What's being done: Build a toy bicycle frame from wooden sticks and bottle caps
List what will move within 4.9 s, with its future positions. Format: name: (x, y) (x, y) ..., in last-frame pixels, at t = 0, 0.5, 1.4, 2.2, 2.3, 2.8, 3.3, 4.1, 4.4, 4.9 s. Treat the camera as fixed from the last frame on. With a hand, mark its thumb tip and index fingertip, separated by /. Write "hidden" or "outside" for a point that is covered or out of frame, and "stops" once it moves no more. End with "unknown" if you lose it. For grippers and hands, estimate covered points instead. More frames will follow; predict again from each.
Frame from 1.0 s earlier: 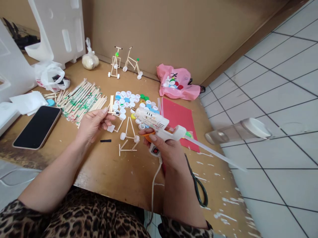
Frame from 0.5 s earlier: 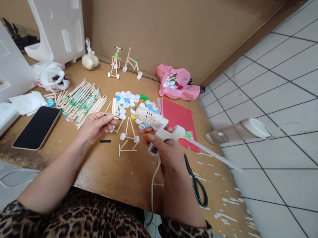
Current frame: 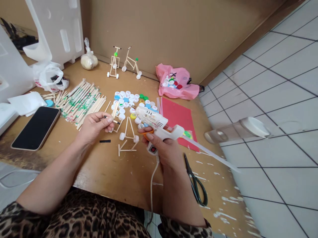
white hot glue gun: (159, 126) (156, 126) (155, 126) (156, 128) (155, 127) (153, 127) stops
T-shaped wooden handlebar piece: (115, 114) (118, 120) (114, 126) (108, 136) (107, 137) (103, 146) (104, 142) (103, 139) stops
left hand: (119, 118)/(113, 120) (119, 115)/(117, 125) (118, 115)/(110, 129) (116, 129)/(105, 137) (116, 131)/(104, 139) (114, 140)/(99, 147) (101, 147)/(97, 149) (101, 144)/(100, 145) (105, 143)/(105, 142) (104, 142)/(102, 143)
right hand: (145, 132)/(145, 129) (140, 133)/(142, 130) (139, 134)/(141, 131) (141, 134)/(142, 132) (141, 134)/(142, 131) (138, 134)/(139, 131) stops

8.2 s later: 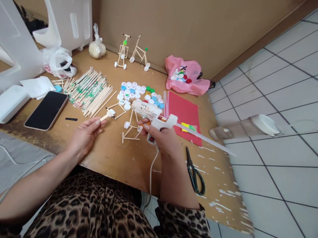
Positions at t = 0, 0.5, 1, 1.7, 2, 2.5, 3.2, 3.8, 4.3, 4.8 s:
white hot glue gun: (155, 118) (156, 117) (151, 121) (130, 141) (125, 139) stops
T-shaped wooden handlebar piece: (106, 116) (112, 129) (112, 129) (105, 129) stops
left hand: (101, 120)/(99, 118) (111, 146)/(110, 141) (105, 125)/(109, 125) (100, 131)/(102, 126) (106, 138)/(107, 124) stops
right hand: (142, 123)/(143, 121) (144, 123)/(144, 121) (143, 129)/(141, 128) (125, 151)/(123, 149) (120, 147)/(120, 148) (119, 145)/(118, 144) stops

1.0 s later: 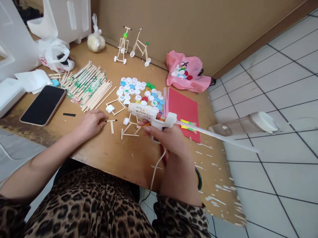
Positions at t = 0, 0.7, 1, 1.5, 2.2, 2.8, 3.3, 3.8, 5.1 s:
white hot glue gun: (152, 117) (129, 137) (125, 135) stops
T-shaped wooden handlebar piece: (112, 125) (104, 125) stops
left hand: (104, 121)/(108, 121) (100, 127)/(101, 122) (105, 134)/(106, 120) stops
right hand: (143, 125)/(141, 124) (124, 147)/(122, 145) (120, 143)/(119, 144) (119, 141)/(117, 140) (119, 139)/(116, 137) stops

